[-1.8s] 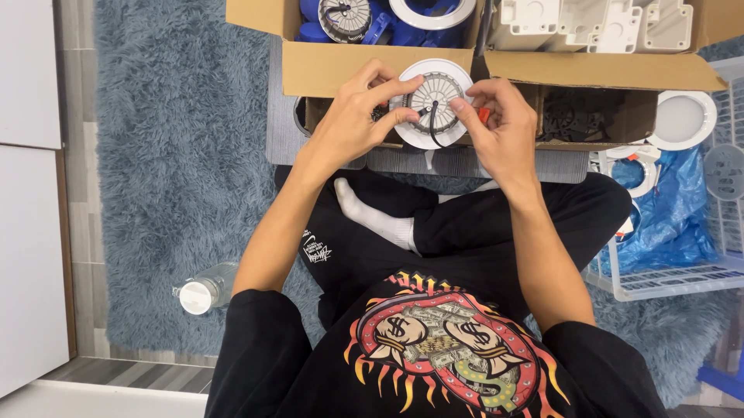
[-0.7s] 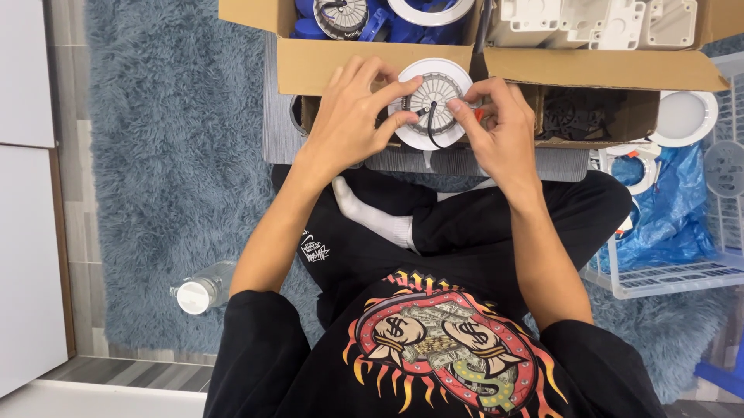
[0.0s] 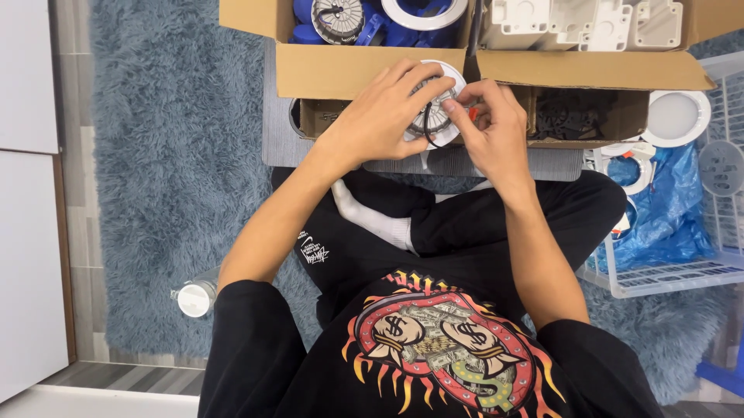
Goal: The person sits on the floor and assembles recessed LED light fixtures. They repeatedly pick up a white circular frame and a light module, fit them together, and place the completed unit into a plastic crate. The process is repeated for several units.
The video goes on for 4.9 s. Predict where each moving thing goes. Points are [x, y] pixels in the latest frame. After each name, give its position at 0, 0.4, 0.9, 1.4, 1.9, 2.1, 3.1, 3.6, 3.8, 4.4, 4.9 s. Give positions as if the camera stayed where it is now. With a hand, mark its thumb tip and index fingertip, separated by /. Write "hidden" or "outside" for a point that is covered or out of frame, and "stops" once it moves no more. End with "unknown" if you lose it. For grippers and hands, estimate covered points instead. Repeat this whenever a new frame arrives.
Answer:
white downlight with orange clips: [430, 104] [439, 124] [447, 180] [451, 184] [462, 186] [467, 188] [630, 209] [700, 128] [679, 113] [675, 109] [675, 116]
left hand: [424, 137]/[449, 86] [437, 163]/[449, 100] [448, 219]/[441, 148] [446, 221]/[445, 154] [460, 223]/[460, 155] [461, 224]/[461, 159] [467, 255]/[480, 217] [419, 231]/[416, 215] [419, 225]/[416, 213] [418, 224]/[415, 214] [433, 233]/[437, 221]
right hand: [448, 104]/[458, 104] [495, 116]/[486, 105] [449, 249]/[482, 132] [434, 245]/[475, 133] [452, 248]/[487, 132] [461, 253]/[489, 136] [644, 250]/[641, 164] [687, 118]/[737, 103] [659, 105]/[719, 89] [653, 104]/[708, 92] [592, 160]/[610, 154]

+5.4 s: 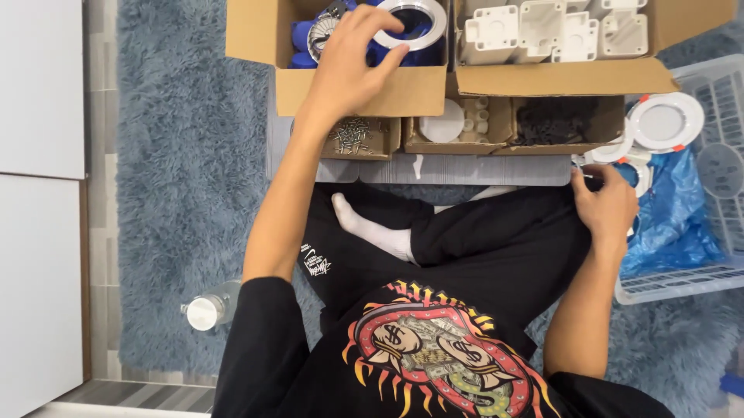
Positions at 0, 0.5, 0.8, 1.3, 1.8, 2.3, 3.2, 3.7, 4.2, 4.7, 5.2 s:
white circular frame ring: [408, 22] [404, 19] [394, 20] [399, 109] stops
frosted white diffuser disc: [441, 121] [441, 121] [441, 121] [441, 121] [441, 121] [441, 121] hidden hidden [455, 125] [487, 133] [427, 202]
left hand: [404, 50]/[400, 37] [398, 30]/[400, 23] [354, 16]/[357, 9] [373, 85]/[381, 75] [378, 106]/[380, 101] [407, 220]/[408, 216] [399, 214]/[398, 211] [399, 214]/[397, 210] [398, 214]/[398, 210] [415, 220]/[417, 216] [438, 223]/[429, 197]
right hand: [577, 171]/[585, 171] [577, 169]/[583, 172] [577, 170]/[584, 173] [575, 169]/[582, 173] [575, 173]/[581, 174] [503, 163]/[502, 154] [457, 130]/[466, 111] [462, 126]/[465, 113] [465, 129]/[462, 123] [508, 139]/[508, 140] [446, 204]/[447, 197]

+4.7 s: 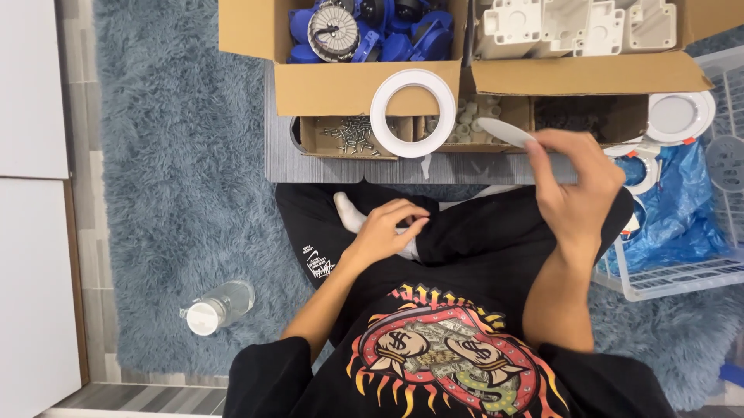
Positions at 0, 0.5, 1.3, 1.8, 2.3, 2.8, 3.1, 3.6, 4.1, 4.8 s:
frosted white diffuser disc: [507, 132] [440, 204] [438, 219] [409, 119] [414, 113] stops
left hand: [425, 221]/[427, 217] [453, 227]/[444, 201] [446, 244]/[444, 214] [426, 146]/[411, 121] [426, 137]/[414, 108] [425, 137]/[414, 113] [415, 129]/[410, 114] [416, 127]/[407, 115] [418, 122]/[404, 115] [352, 47]/outside
right hand: [530, 139]/[531, 141] [459, 205]/[460, 198] [474, 210]/[457, 213] [434, 216]/[432, 216] [432, 220]/[429, 221] stops

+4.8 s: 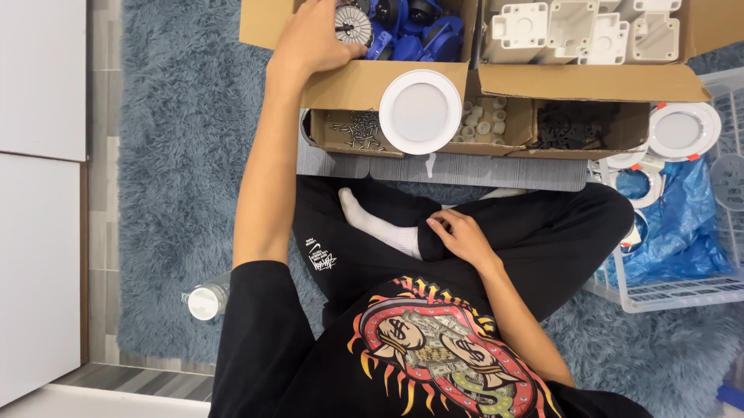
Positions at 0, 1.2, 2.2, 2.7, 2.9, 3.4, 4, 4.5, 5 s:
grey finned LED module: [350, 28] [415, 180] [424, 166] [420, 116] stops
left hand: [365, 48]/outside [432, 204]/[388, 150] [407, 176]/[403, 141] [406, 122]/[406, 94] [406, 118]/[405, 94] [406, 114]/[408, 92] [405, 114]/[407, 93] [406, 120]/[406, 96] [416, 146]/[445, 99]
right hand: [431, 221]/[430, 223] [434, 236]/[453, 193] [455, 177]/[465, 140] [449, 126]/[443, 105] [445, 125]/[440, 103] [446, 126]/[439, 103] stops

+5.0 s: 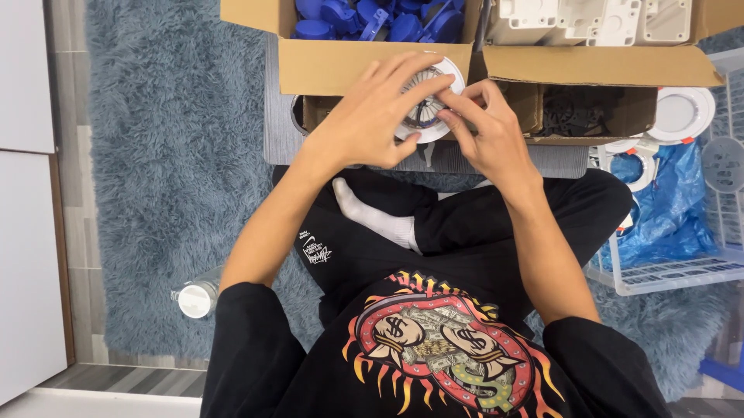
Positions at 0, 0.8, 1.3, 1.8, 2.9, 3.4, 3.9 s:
white circular frame ring: [425, 99] [448, 141] [483, 196] [480, 211] [491, 242] [483, 237] [590, 244]
grey finned LED module: [423, 99] [425, 148] [457, 196] [457, 211] [475, 239] [469, 234] [571, 234]
left hand: [417, 132]/[448, 81] [442, 180]/[454, 119] [470, 233]/[475, 166] [472, 243]/[474, 181] [495, 254]/[488, 214] [487, 255]/[479, 209] [466, 250]/[468, 209]
right hand: [443, 112]/[438, 91] [468, 200]/[512, 102] [453, 256]/[503, 136] [459, 266]/[497, 152] [507, 239]/[485, 188] [497, 252]/[478, 196] [624, 263]/[569, 199]

